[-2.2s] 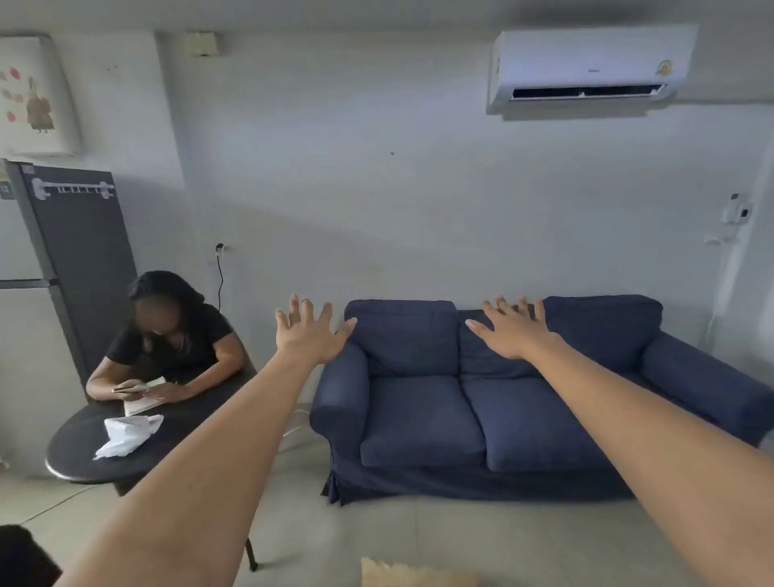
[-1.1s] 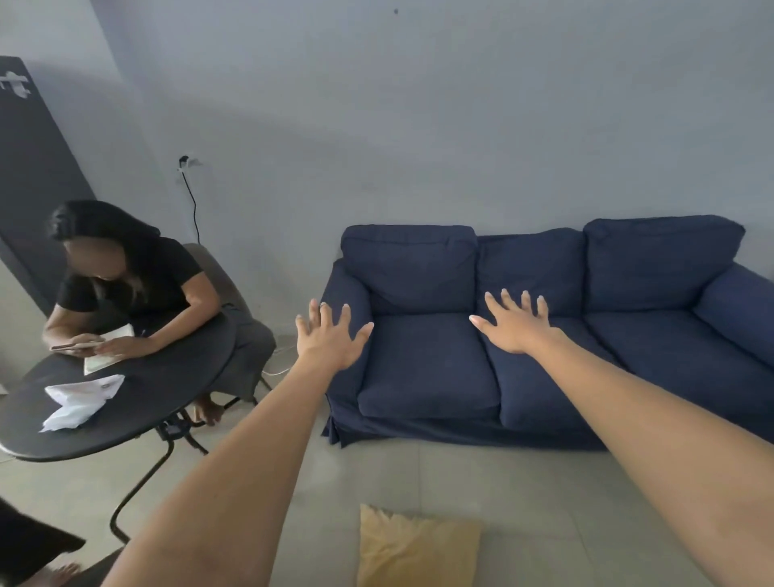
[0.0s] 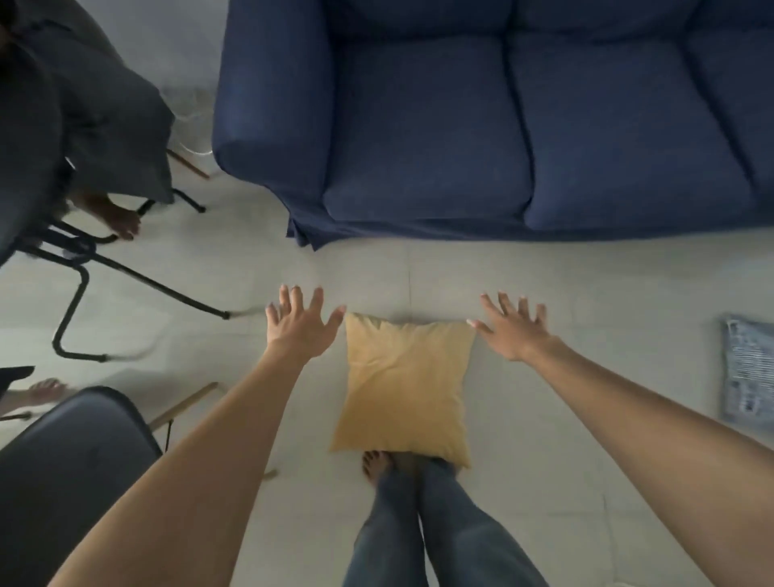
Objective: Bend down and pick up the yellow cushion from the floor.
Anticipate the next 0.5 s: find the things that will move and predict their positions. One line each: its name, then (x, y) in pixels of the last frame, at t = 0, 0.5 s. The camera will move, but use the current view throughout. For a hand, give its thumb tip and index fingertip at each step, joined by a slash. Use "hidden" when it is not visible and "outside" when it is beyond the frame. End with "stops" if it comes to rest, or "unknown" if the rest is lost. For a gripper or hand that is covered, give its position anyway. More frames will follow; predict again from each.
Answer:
left hand: (341, 306)/(317, 287) (361, 345)/(341, 333)
right hand: (471, 318)/(485, 292) (431, 358)/(442, 341)

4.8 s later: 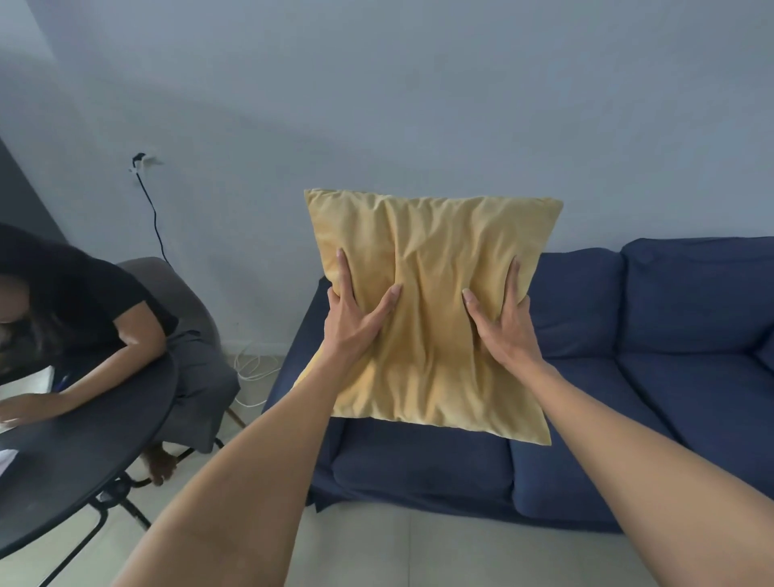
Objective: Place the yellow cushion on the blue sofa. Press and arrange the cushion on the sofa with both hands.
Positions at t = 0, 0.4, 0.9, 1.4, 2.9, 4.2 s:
yellow cushion: (428, 312) (412, 278) (423, 274) (421, 291) (417, 330) (415, 333)
left hand: (400, 283)/(337, 245) (388, 247)/(340, 220) (406, 244)/(369, 224) (410, 269)/(378, 252) (405, 317)/(378, 305) (391, 297)/(380, 285)
right hand: (465, 288)/(521, 253) (438, 253)/(482, 225) (442, 250)/(474, 231) (436, 278)/(461, 259) (423, 322)/(448, 307) (430, 297)/(442, 285)

